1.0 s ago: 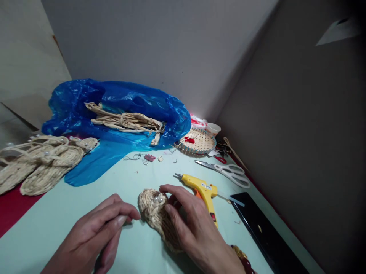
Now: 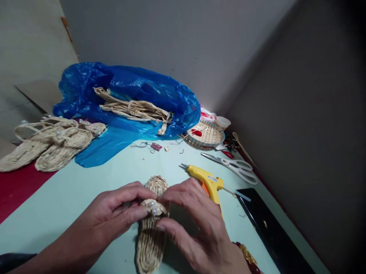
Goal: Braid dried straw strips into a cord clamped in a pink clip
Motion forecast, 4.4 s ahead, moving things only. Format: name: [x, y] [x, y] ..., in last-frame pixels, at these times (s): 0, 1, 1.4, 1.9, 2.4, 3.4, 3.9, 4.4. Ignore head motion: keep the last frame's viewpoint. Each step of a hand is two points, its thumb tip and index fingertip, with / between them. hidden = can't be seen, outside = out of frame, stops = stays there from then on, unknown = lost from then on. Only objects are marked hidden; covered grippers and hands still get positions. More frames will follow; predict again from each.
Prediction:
small woven straw slipper with pearl strap: [152, 225] [153, 237] [154, 237] [151, 237] [154, 235] [152, 242] [155, 222] [166, 184]
left hand: [153, 207]/[160, 203] [149, 219]/[149, 239] [151, 216]/[156, 229] [153, 219]/[159, 231] [151, 215]/[161, 214] [155, 219]/[160, 233] [139, 193]/[152, 199] [123, 179]/[129, 172]
right hand: [160, 225]/[160, 206] [161, 223]/[161, 219] [164, 224]/[157, 219] [162, 226]/[165, 231] [161, 228]/[159, 216] [157, 237]/[155, 239] [185, 189]/[179, 181] [182, 189]/[177, 171]

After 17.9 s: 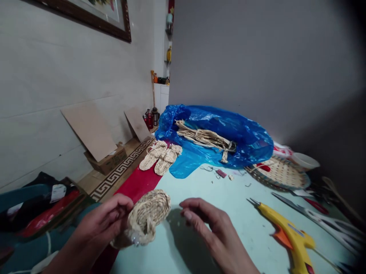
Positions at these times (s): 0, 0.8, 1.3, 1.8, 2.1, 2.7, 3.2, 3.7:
small woven straw slipper with pearl strap: [143, 218] [168, 227] [168, 230] [170, 236] [170, 239] [183, 227] [186, 228] [181, 225]
left hand: [131, 215]/[132, 211] [165, 216]/[162, 224] [171, 216]/[166, 224] [171, 217]/[167, 226] [174, 219]/[171, 229] [172, 217]/[175, 220] [172, 221]/[180, 225] [172, 216]/[173, 218]
right hand: [186, 211]/[181, 211] [187, 218]/[182, 217] [183, 221]/[181, 222] [185, 221]/[181, 225] [188, 227]/[183, 230] [221, 232]/[206, 220] [212, 250]/[202, 221] [205, 247]/[191, 218]

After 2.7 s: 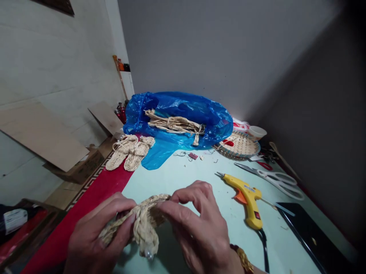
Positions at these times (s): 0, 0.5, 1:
right hand: [177, 214]/[159, 208] [171, 232]/[154, 210] [165, 232]/[147, 210]

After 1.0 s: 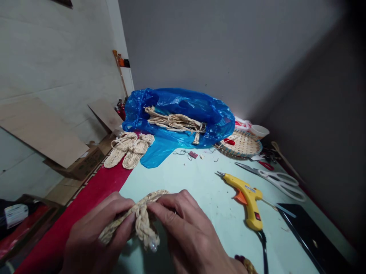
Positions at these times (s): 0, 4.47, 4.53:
small woven straw slipper with pearl strap: [139, 218] [152, 193] [161, 196]
left hand: [133, 212]/[136, 212] [152, 190]/[147, 188] [161, 193]/[157, 188]

